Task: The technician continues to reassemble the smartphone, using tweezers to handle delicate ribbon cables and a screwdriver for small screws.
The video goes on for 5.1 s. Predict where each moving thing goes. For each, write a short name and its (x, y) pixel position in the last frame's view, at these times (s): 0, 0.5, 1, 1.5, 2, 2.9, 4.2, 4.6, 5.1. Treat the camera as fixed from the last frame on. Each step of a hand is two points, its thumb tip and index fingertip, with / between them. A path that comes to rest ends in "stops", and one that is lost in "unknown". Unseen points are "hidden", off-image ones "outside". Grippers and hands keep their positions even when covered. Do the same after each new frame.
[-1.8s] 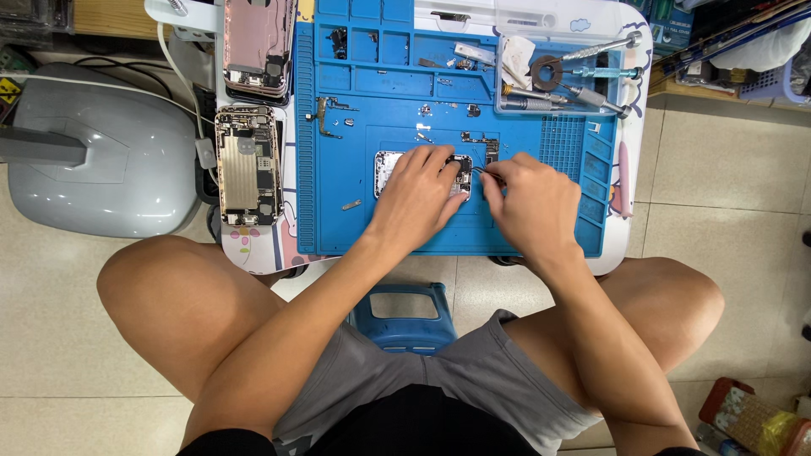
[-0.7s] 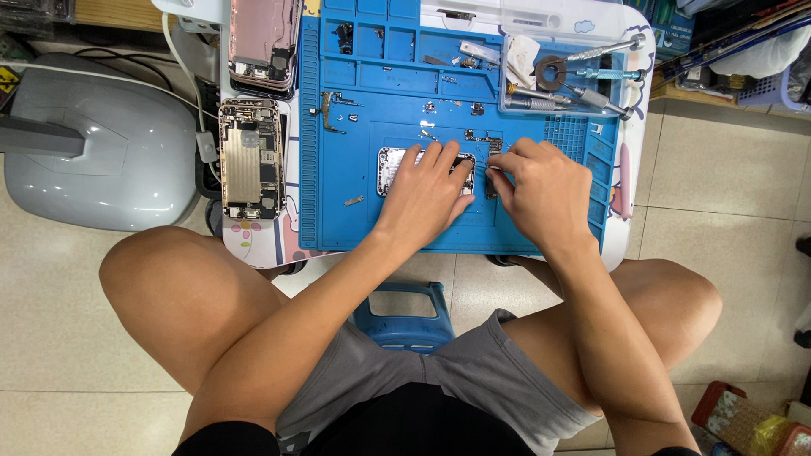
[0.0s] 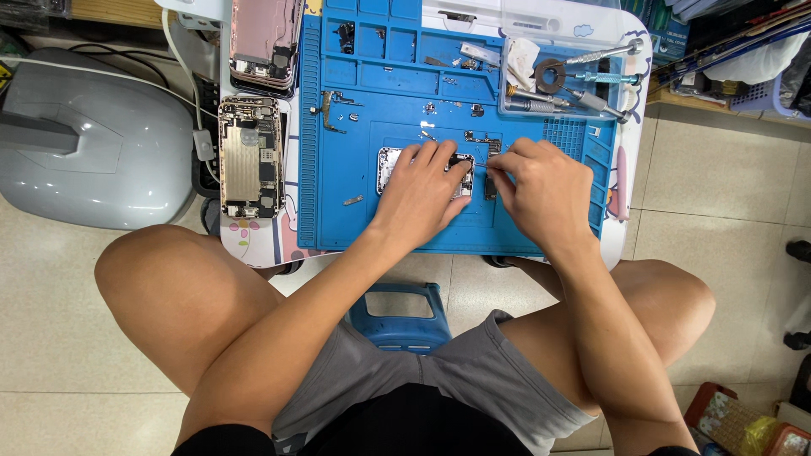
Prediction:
curved metal tweezers: (499, 171) (500, 171) (506, 172) (511, 170) (501, 164) (511, 169) (520, 173) (519, 173) (527, 177)
left hand: (466, 198)/(464, 169) (464, 197)/(463, 168) (467, 198)/(466, 170) (466, 193)/(465, 169) (476, 154)/(482, 142) (475, 162)/(491, 156) (484, 165)/(493, 156) (481, 166)/(492, 157) (472, 164)/(481, 141)
right hand: (496, 169)/(494, 165) (494, 169)/(493, 166) (497, 164)/(493, 162) (503, 165)/(497, 163) (512, 156)/(504, 167) (516, 165)/(507, 170) stops

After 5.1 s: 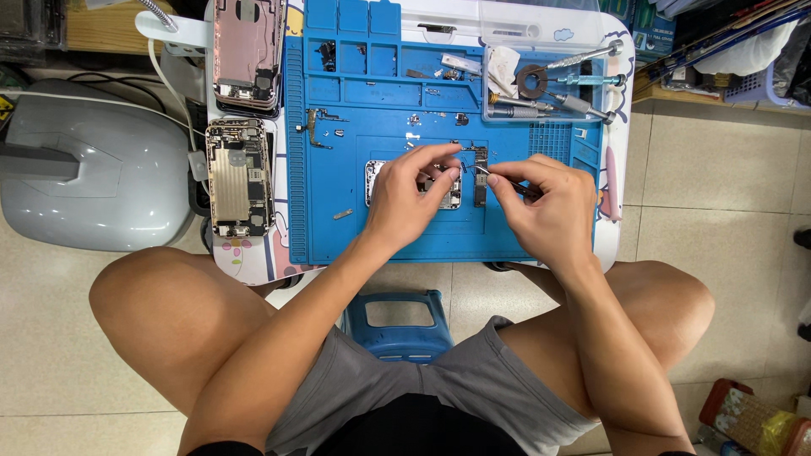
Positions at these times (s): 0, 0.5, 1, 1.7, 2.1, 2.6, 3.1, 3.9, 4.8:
curved metal tweezers: (509, 182) (490, 190) (484, 189) (480, 190) (477, 189) (491, 186) (489, 178) (490, 180) (474, 174)
left hand: (455, 172)/(463, 148) (446, 200)/(448, 180) stops
right hand: (500, 175)/(488, 170) (481, 186)/(472, 180) (478, 187)/(466, 181) (477, 188)/(465, 180) (476, 188)/(463, 181) (484, 185)/(480, 170) (485, 175)/(485, 171) (484, 176)/(483, 173) (480, 174)/(475, 173)

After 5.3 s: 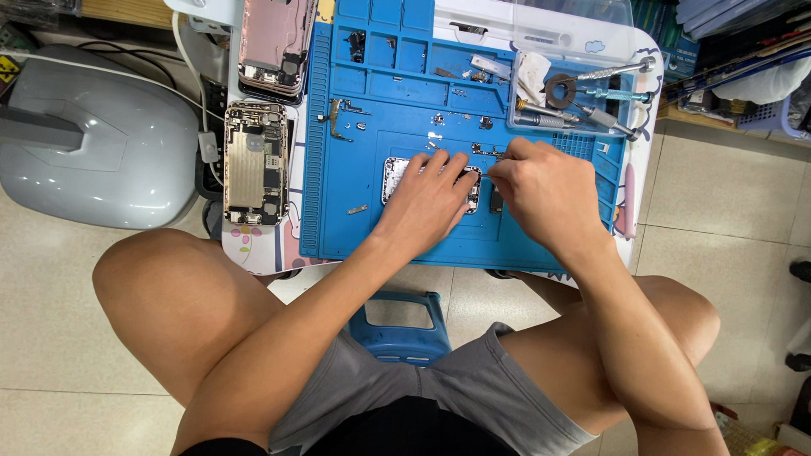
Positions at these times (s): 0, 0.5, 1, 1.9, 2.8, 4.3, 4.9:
right hand: (505, 178)/(499, 179) (507, 176)/(502, 174) (507, 180)/(505, 178) (494, 166)/(493, 177) (504, 170)/(503, 171) (504, 160)/(503, 166) (496, 160)/(498, 169)

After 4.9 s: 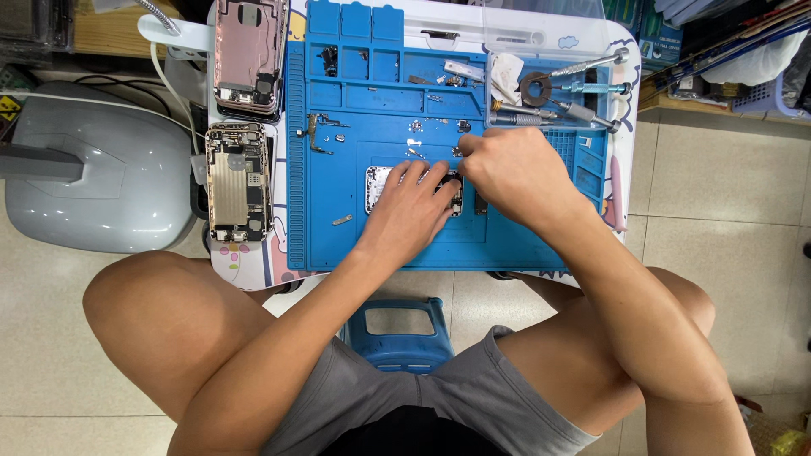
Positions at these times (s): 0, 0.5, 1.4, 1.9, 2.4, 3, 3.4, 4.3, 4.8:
curved metal tweezers: hidden hidden (506, 193) (509, 216) (502, 224) (571, 216) (560, 209) (526, 191) (488, 194)
silver phone housing: (413, 191) (413, 191) (413, 191) (413, 191) (413, 191) (413, 191) (416, 190) (442, 179) (410, 158)
small black phone component: hidden hidden hidden (428, 191) (462, 213) (534, 220) stops
left hand: (449, 209)/(453, 187) (446, 205)/(439, 195) (432, 205)/(433, 185) (421, 203)/(424, 183) (453, 221)/(463, 205) (434, 221)/(445, 163) (422, 215)/(437, 173) (460, 223)/(455, 170) (456, 197)/(441, 163)
right hand: (475, 163)/(478, 171) (463, 175)/(459, 184) (497, 189)/(496, 187) (502, 216)/(497, 210) (491, 222)/(482, 206) (558, 219)/(553, 217) (552, 216)/(558, 210) (492, 183)/(485, 200) (453, 193)/(454, 217)

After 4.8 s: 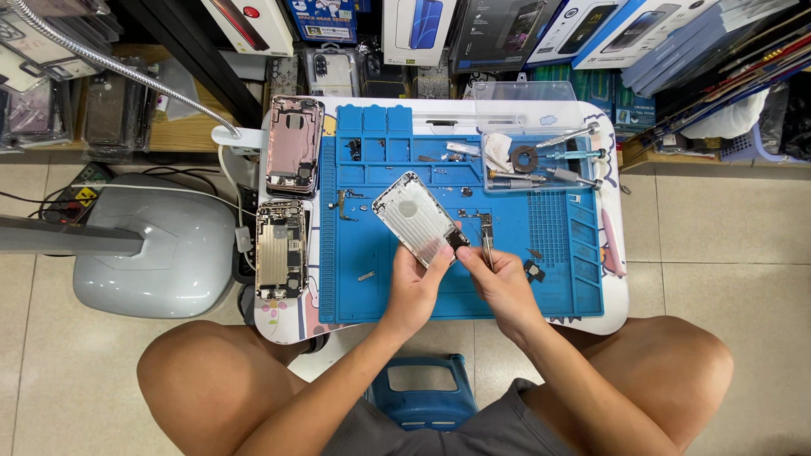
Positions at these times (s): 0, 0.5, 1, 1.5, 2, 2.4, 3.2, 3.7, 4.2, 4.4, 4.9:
curved metal tweezers: (487, 247) (485, 241) (461, 259) (460, 260) (463, 264) (462, 267) (465, 266) stops
silver phone housing: (419, 220) (411, 202) (426, 201) (429, 203) (439, 208) (440, 211) (434, 207) (442, 212) stops
left hand: (458, 251)/(444, 223) (433, 232)/(433, 212) (435, 233)/(437, 239) (434, 237)/(436, 246) (437, 239)/(435, 254) (438, 244)/(435, 255) (436, 240)/(433, 247) (438, 246)/(434, 255) stops
right hand: (457, 248)/(459, 269) (488, 237)/(479, 234) (467, 256)/(463, 252) (468, 257)/(462, 256) (467, 262)/(463, 264) (468, 262)/(463, 267) (470, 265)/(466, 264) (470, 262)/(459, 265) (472, 260)/(463, 265) stops

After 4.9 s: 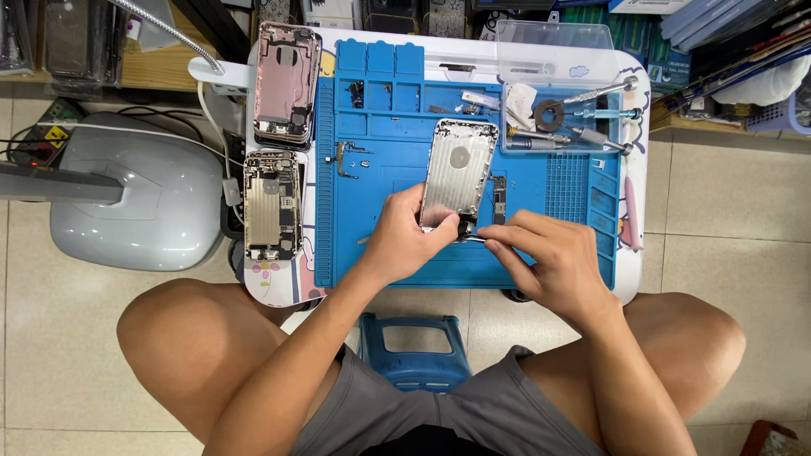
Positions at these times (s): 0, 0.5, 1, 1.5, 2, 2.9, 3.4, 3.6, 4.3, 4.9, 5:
curved metal tweezers: (484, 239) (488, 236) (494, 239) (492, 240) (489, 239) (490, 239) (542, 233) (533, 231) (524, 228) stops
silver phone housing: (457, 177) (457, 175) (462, 177) (465, 177) (462, 171) (458, 173) (455, 168) (467, 180) (481, 195) stops
left hand: (454, 215)/(448, 225) (455, 211)/(451, 221) (456, 215)/(454, 223) (461, 212)/(457, 222) (461, 209)/(454, 216) (459, 211)/(454, 215) (458, 210)/(420, 132) (466, 213)/(483, 201) (482, 218)/(487, 218) (479, 213)/(488, 213) (477, 212)/(486, 213)
right hand: (491, 233)/(481, 240) (495, 233)/(488, 238) (499, 235)/(489, 239) (502, 236)/(491, 241) (504, 234)/(495, 239) (503, 235)/(492, 242) (524, 226)/(518, 226) (519, 226)/(513, 226) stops

